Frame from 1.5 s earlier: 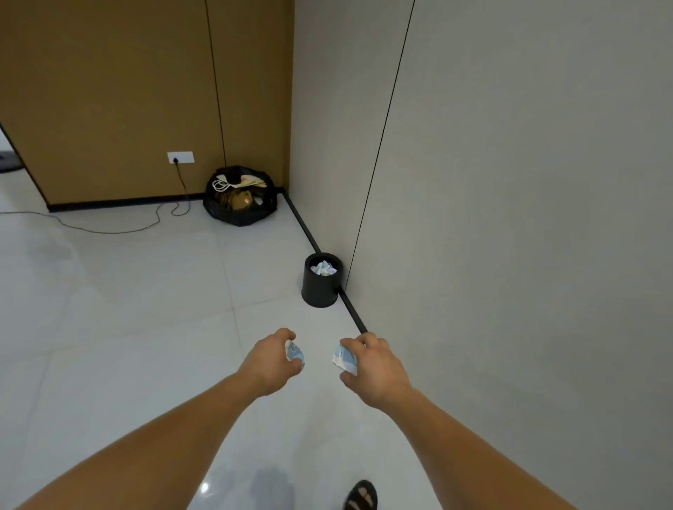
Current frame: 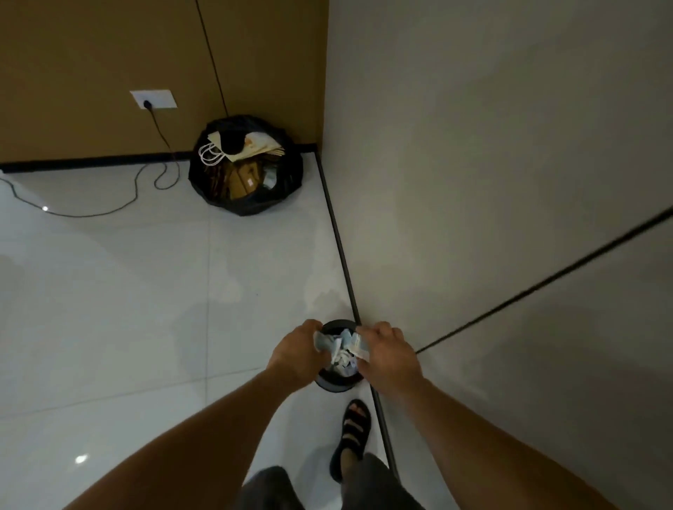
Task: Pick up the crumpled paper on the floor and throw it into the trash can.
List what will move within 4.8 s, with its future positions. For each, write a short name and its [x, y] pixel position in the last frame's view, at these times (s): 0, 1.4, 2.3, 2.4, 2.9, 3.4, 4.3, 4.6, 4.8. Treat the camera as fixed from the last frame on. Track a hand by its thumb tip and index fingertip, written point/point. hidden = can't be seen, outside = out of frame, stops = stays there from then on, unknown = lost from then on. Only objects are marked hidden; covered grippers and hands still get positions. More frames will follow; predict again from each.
left hand: [330, 350]/[322, 327] [290, 323]/[270, 299] outside outside unknown
right hand: [357, 357]/[358, 323] [308, 333]/[315, 303] outside outside unknown

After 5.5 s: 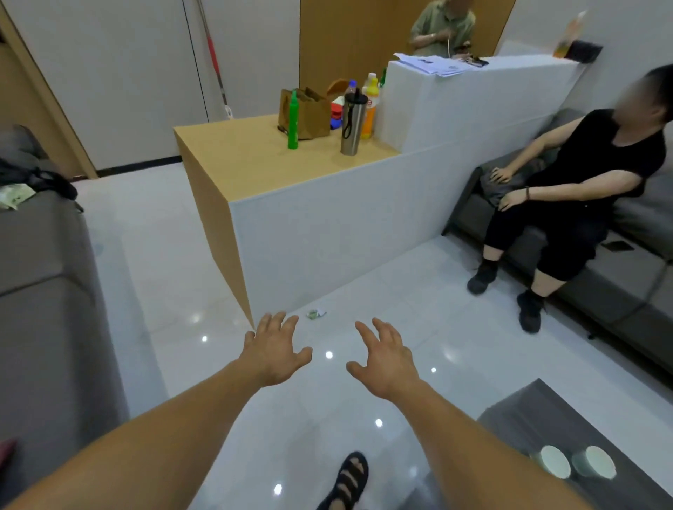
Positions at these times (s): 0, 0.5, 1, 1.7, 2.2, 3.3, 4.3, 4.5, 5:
crumpled green and white paper: [313, 314] [313, 314] [313, 314] [313, 316] [319, 313] [355, 270] [456, 318] [514, 467] outside
crumpled white paper: [322, 311] [322, 311] [322, 311] [322, 311] [322, 311] [364, 289] [445, 371] outside outside
left hand: [309, 344]/[293, 311] [319, 264]/[304, 250] [315, 268]/[307, 263] [309, 319]/[301, 315] [324, 312]/[320, 310] [358, 271]/[357, 265] [449, 327]/[462, 319] [502, 471]/[516, 469] outside
right hand: [349, 359]/[360, 318] [346, 270]/[352, 249] [335, 274]/[341, 263] [317, 317]/[316, 309] [323, 323]/[324, 319] [365, 287]/[362, 285] [449, 369]/[454, 371] outside outside

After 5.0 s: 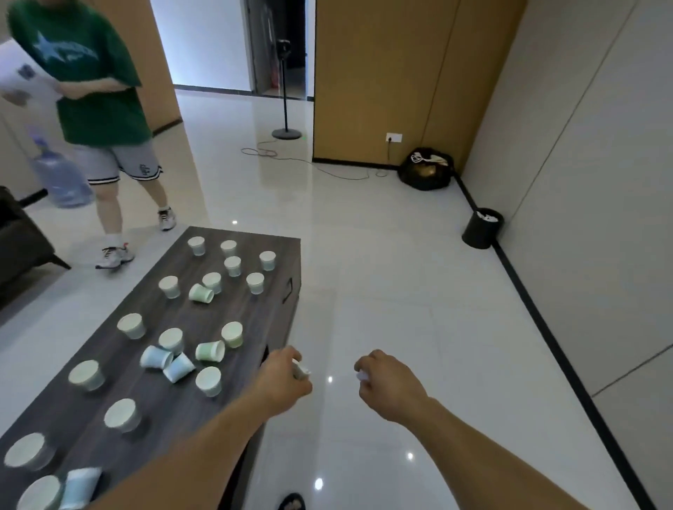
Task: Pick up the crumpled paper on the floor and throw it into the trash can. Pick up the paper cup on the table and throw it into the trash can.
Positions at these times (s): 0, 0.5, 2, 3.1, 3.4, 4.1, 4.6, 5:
crumpled green and white paper: [301, 370] [398, 263] [516, 152] [492, 195] [487, 215] hidden hidden hidden
crumpled white paper: [363, 375] [436, 290] [533, 158] [497, 202] [488, 222] hidden hidden hidden
left hand: [307, 382]/[300, 362] [402, 273]/[398, 262] [516, 160]/[513, 156] [495, 195]/[492, 194] [489, 216]/[487, 211] [488, 163]/[479, 158] [472, 140]/[458, 137] [459, 138]/[446, 134]
right hand: [363, 375]/[355, 364] [436, 289]/[431, 288] [532, 160]/[528, 161] [497, 198]/[496, 199] [487, 217]/[488, 218] [492, 167]/[490, 164] [477, 142]/[469, 137] [462, 133]/[452, 126]

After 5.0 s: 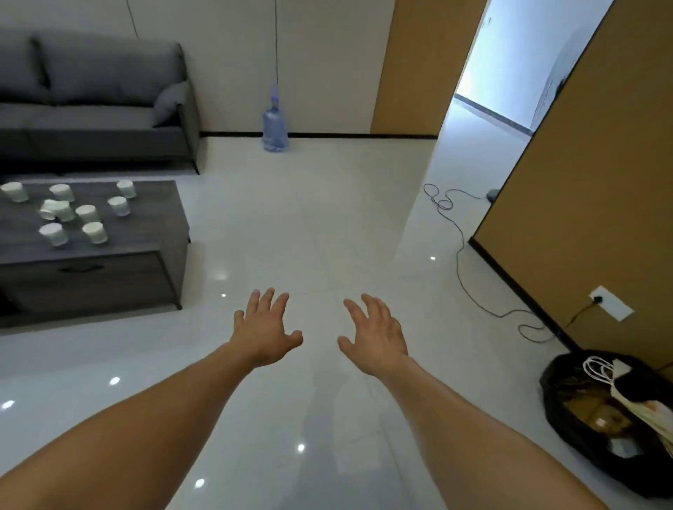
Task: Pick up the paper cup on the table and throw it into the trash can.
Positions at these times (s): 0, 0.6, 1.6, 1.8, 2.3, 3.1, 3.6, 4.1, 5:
blue and white paper cup: [95, 232] [95, 232] [95, 232] [95, 232] [95, 232] [58, 234] [21, 248] outside outside
blue and white paper cup: [54, 233] [54, 233] [54, 233] [54, 233] [54, 233] [54, 233] [50, 234] [5, 241] outside
left hand: [300, 328]/[282, 288] [145, 269]/[122, 239] [26, 204]/outside [1, 201]/outside [28, 205]/[5, 203] [55, 232]/[40, 231] [28, 242]/[1, 243] outside outside
right hand: [340, 333]/[350, 296] [191, 260]/[200, 228] [70, 190]/[68, 171] [52, 189]/[51, 172] [65, 204]/[63, 195] [47, 227]/[47, 225] [33, 231]/[27, 218] outside outside

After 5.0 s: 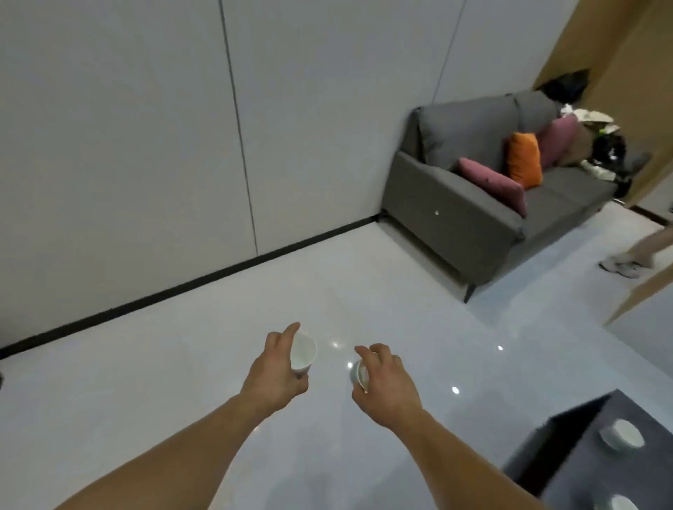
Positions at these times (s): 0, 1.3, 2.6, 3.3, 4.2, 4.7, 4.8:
blue and white paper cup: [303, 352] outside outside outside hidden hidden hidden
blue and white paper cup: [361, 374] outside outside outside hidden hidden hidden
left hand: [309, 372]/[296, 321] outside outside outside outside outside outside
right hand: [356, 383]/[357, 345] outside outside outside outside outside outside

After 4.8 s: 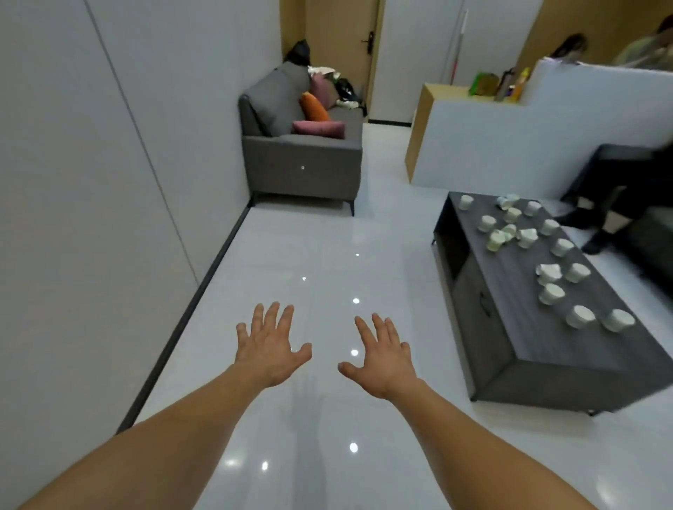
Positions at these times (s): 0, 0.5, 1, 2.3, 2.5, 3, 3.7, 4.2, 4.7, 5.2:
blue and white paper cup: [579, 317] [579, 317] [579, 317] [579, 317] [583, 319] [605, 302] [576, 292] [536, 279] [459, 356] [336, 432]
blue and white paper cup: [617, 321] [617, 321] [617, 321] [617, 321] [617, 321] [617, 321] [596, 308] [553, 281] [469, 317] [338, 353]
left hand: [309, 340]/[288, 301] [440, 279]/[430, 252] [542, 264]/[537, 242] [576, 298]/[564, 281] [581, 310]/[565, 293] [613, 307]/[602, 297] [588, 295]/[570, 279] [555, 284]/[526, 264] [484, 355]/[446, 346] [358, 414]/[315, 437]
right hand: [341, 360]/[361, 313] [465, 307]/[492, 284] [554, 293]/[587, 281] [585, 307]/[590, 296] [583, 318]/[581, 307] [615, 288]/[605, 291] [599, 305]/[591, 296] [561, 285]/[542, 268] [480, 324]/[450, 305] [348, 358]/[311, 349]

